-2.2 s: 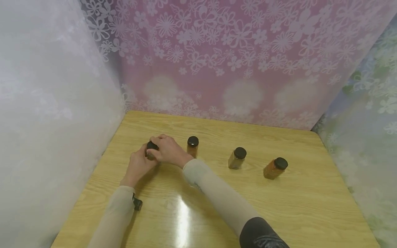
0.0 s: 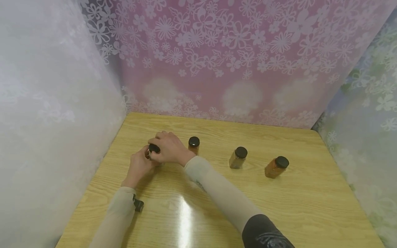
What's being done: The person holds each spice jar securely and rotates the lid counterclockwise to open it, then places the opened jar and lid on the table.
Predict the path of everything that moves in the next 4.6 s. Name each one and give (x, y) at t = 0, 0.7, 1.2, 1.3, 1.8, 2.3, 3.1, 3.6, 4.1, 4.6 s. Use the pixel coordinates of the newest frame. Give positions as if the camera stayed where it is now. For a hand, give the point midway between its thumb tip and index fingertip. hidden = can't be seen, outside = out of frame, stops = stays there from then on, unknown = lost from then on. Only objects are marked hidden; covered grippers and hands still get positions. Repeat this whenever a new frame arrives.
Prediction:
black jar lid with white liner: (154, 148) (154, 148) (154, 148) (153, 148) (153, 148) (153, 147) (153, 147) (154, 146) (158, 148) (161, 162)
left hand: (162, 153) (162, 152) (162, 152) (161, 152) (162, 152) (163, 153) (163, 153) (163, 153) (157, 154) (153, 157)
right hand: (155, 147) (156, 146) (156, 146) (154, 145) (155, 147) (156, 148) (156, 149) (155, 147) (158, 149) (163, 164)

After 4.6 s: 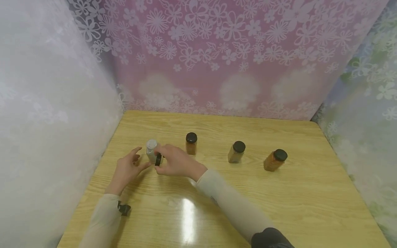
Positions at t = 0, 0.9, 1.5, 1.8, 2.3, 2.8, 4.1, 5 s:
black jar lid with white liner: (158, 160) (166, 179) (169, 181) stops
left hand: (150, 155) (146, 148) (179, 135) (186, 134) (190, 136) (196, 140) stops
right hand: (160, 162) (170, 180) (173, 179) (173, 179) (197, 155) (199, 133) (191, 136) (193, 137)

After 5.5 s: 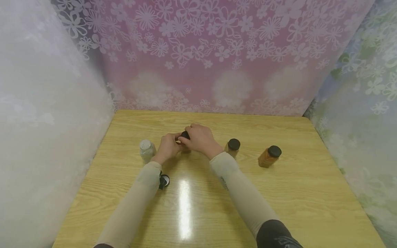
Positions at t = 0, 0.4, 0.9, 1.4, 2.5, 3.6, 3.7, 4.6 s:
black jar lid with white liner: (185, 136) (185, 137) (185, 136) (185, 135) (193, 148) (194, 172) stops
right hand: (187, 136) (185, 138) (188, 137) (188, 137) (194, 147) (198, 173) stops

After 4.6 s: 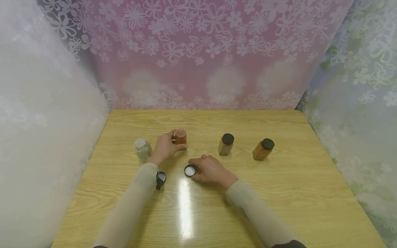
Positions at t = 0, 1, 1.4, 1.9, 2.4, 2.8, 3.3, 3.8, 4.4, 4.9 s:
left hand: (186, 137) (194, 156) (219, 143) (229, 143) (233, 145) stops
right hand: (195, 170) (214, 144) (229, 136) stops

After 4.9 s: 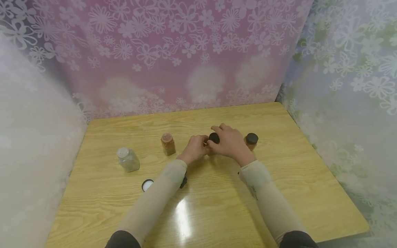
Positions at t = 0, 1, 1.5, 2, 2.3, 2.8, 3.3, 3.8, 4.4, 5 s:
black jar lid with white liner: (214, 138) (215, 137) (219, 141) (222, 149) (221, 154) (220, 160) (219, 166) (220, 169) (221, 172) (222, 172)
left hand: (217, 145) (218, 147) (218, 145) (217, 143) (218, 144) (218, 144) (218, 145) (218, 146) (218, 144) (210, 151)
right hand: (215, 135) (216, 136) (220, 141) (222, 149) (223, 154) (222, 160) (221, 168) (222, 170) (223, 174) (224, 175)

